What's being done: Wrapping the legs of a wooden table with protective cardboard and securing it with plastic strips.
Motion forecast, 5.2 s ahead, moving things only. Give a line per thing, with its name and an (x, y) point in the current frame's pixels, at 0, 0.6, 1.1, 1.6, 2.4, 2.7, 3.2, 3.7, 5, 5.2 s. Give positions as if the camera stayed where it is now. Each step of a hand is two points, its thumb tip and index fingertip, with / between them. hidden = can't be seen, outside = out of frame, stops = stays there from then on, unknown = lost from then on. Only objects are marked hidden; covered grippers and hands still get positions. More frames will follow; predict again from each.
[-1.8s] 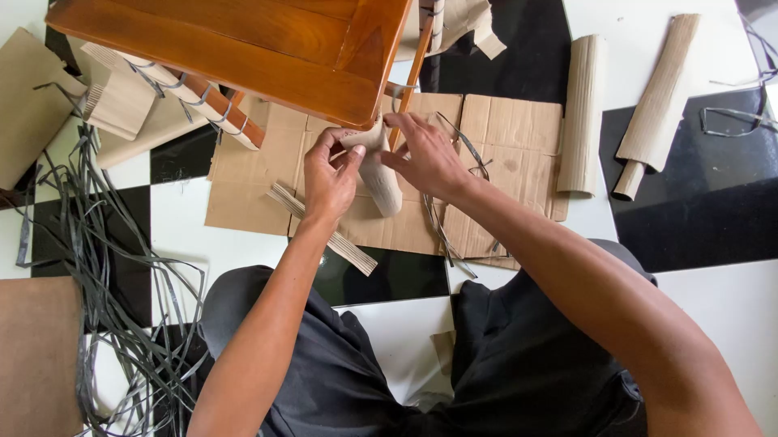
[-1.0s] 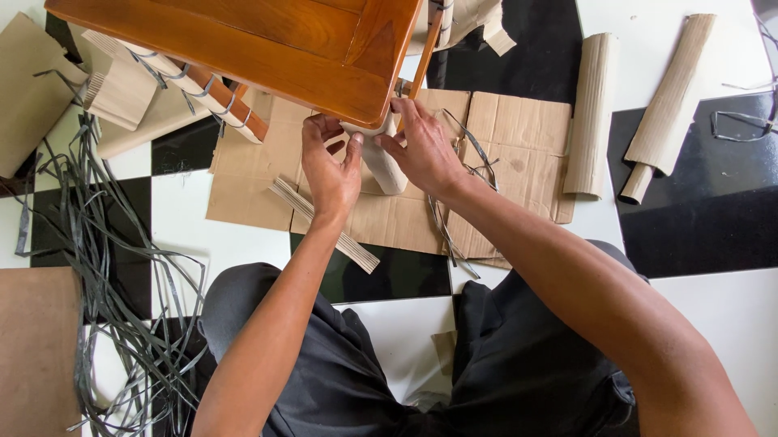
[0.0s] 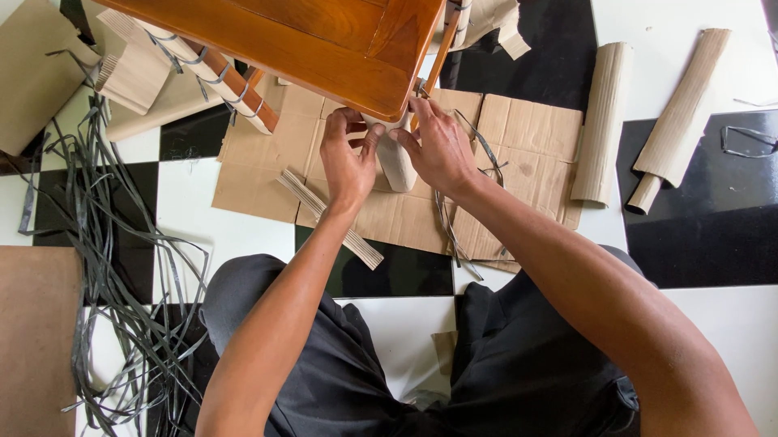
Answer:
corrugated cardboard sleeve: (395, 159) (393, 160) (390, 163) (385, 163) (379, 168) (372, 173) (372, 174) (379, 175) (394, 184) (394, 184)
left hand: (383, 122)/(362, 116) (379, 120)/(358, 111) (394, 123)/(359, 115) (395, 126)/(359, 116) (396, 128)/(362, 116) (401, 134)/(336, 93) (398, 150)/(369, 102) (398, 140)/(369, 133) (399, 131)/(413, 152) (392, 133)/(421, 140)
right hand: (394, 133)/(405, 104) (391, 130)/(405, 108) (395, 135)/(403, 105) (404, 129)/(402, 109) (424, 105)/(406, 103) (427, 109)/(413, 119) (426, 125)/(419, 132) (431, 111)/(432, 116) (420, 141)/(419, 140) (422, 143)/(426, 146)

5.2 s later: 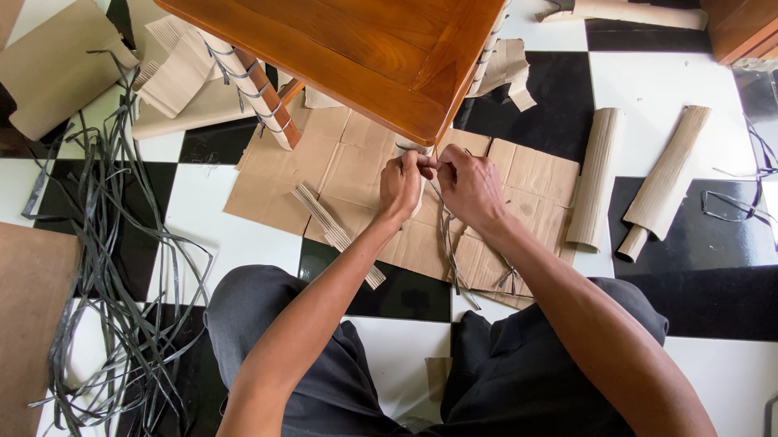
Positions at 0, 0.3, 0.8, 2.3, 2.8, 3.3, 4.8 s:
left hand: (415, 157)/(439, 166) (430, 159)/(442, 175) (433, 158)/(428, 182) (435, 164)/(434, 170) (423, 164)/(425, 158) (429, 168)/(425, 168) (423, 169)/(420, 180)
right hand: (442, 168)/(445, 171) (448, 174)/(448, 176) (443, 187)/(440, 191) (439, 168)/(438, 166) (431, 169)/(433, 180) (435, 157)/(437, 161) (427, 166)/(428, 169)

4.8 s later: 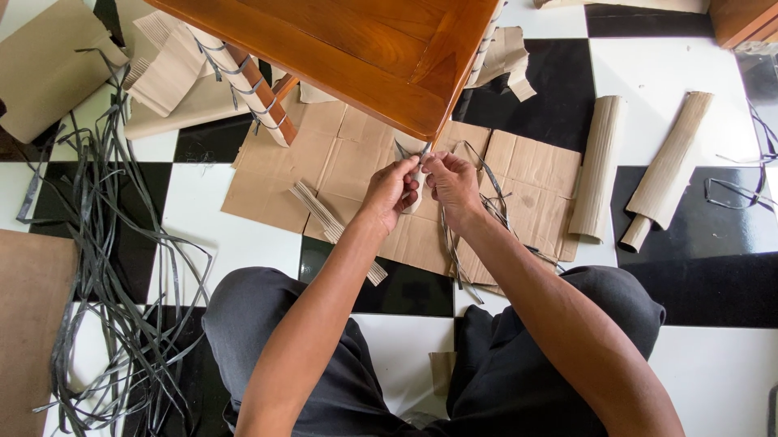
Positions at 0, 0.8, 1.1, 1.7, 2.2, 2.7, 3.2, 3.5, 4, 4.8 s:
dark grey plastic strip: (419, 155) (417, 157) (418, 154) (423, 137) (417, 135) (416, 135) (422, 136) (424, 137) (426, 146) (423, 138)
left hand: (417, 160)/(415, 172) (404, 164)/(401, 169) (388, 155)/(393, 159) (386, 140)/(391, 148) (381, 132)/(384, 141) (409, 145)/(410, 150) (423, 146)/(421, 148) (427, 138)/(427, 142) (425, 142)/(421, 149) (421, 146)/(416, 146)
right hand: (422, 158)/(423, 160) (431, 154)/(429, 156) (447, 147)/(437, 154) (465, 128)/(466, 105) (431, 130)/(437, 134) (429, 141)/(428, 147) (432, 147)/(428, 153) (425, 156)/(421, 161) (428, 154)/(427, 163) (429, 143)/(426, 152)

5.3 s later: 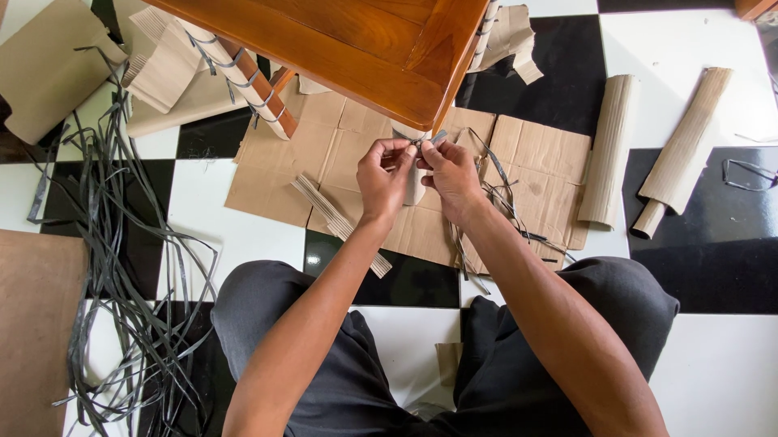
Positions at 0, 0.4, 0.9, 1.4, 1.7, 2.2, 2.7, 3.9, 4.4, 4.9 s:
dark grey plastic strip: (461, 252) (461, 252) (461, 252) (461, 252) (461, 252) (445, 212) (446, 190) (373, 108) (410, 128) (370, 130)
left hand: (416, 148)/(409, 144) (420, 152)/(418, 151) (402, 146)/(400, 144) (388, 148)/(383, 136) (388, 150)/(372, 133) (378, 147)/(368, 132) (386, 145)/(375, 129) (384, 139)/(391, 130) (383, 146)/(387, 153) (381, 152)/(384, 160)
right hand: (422, 141)/(418, 149) (426, 141)/(425, 151) (431, 139)/(430, 145) (473, 134)/(471, 140) (468, 179)/(467, 183) (450, 232)/(447, 232) (469, 201)/(471, 199) (436, 141)/(437, 134) (442, 148)/(445, 153) (443, 172)/(450, 177)

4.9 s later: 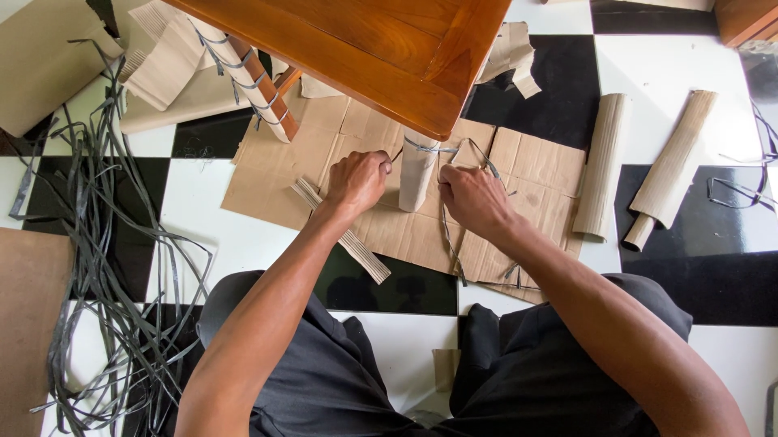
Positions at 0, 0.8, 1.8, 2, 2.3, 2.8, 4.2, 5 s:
dark grey plastic strip: (396, 155) (438, 180) (417, 178) (417, 182) (427, 186) (418, 181) (426, 165) (422, 170)
left hand: (382, 167)/(384, 174) (391, 199)/(397, 202) (421, 214)/(425, 218) (428, 212)/(429, 217) (427, 203)/(424, 213) (405, 186)/(414, 180) (392, 166)/(389, 165) (395, 173)/(402, 174)
right hand: (443, 188)/(450, 193) (428, 184)/(434, 178) (425, 183)/(421, 179) (426, 183)/(419, 180) (427, 194)/(417, 185) (420, 187)/(423, 187) (449, 163)/(449, 168) (436, 173)/(434, 177)

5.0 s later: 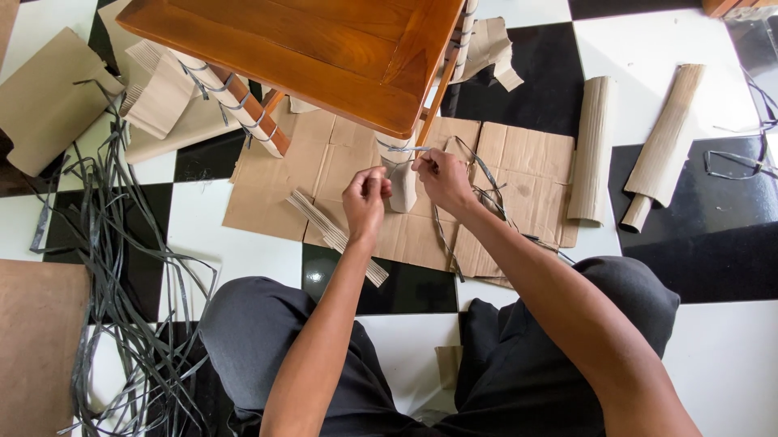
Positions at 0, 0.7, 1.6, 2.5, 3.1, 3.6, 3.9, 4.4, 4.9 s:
dark grey plastic strip: (440, 228) (440, 228) (440, 228) (440, 228) (440, 228) (440, 228) (425, 206) (426, 165) (337, 123)
left hand: (376, 170)/(384, 170) (394, 174)/(392, 175) (399, 170)/(398, 172) (399, 175)/(396, 169) (387, 169)/(384, 167) (378, 173)/(374, 167) (375, 181)/(371, 174) (374, 186)/(370, 180) (376, 164)/(385, 150)
right hand: (417, 166)/(416, 171) (421, 159)/(412, 172) (409, 176)/(406, 185) (406, 166)/(402, 175) (415, 158)/(409, 167) (446, 184)/(444, 189) (429, 244)/(434, 239) (439, 202)/(434, 204) (416, 171)/(405, 160)

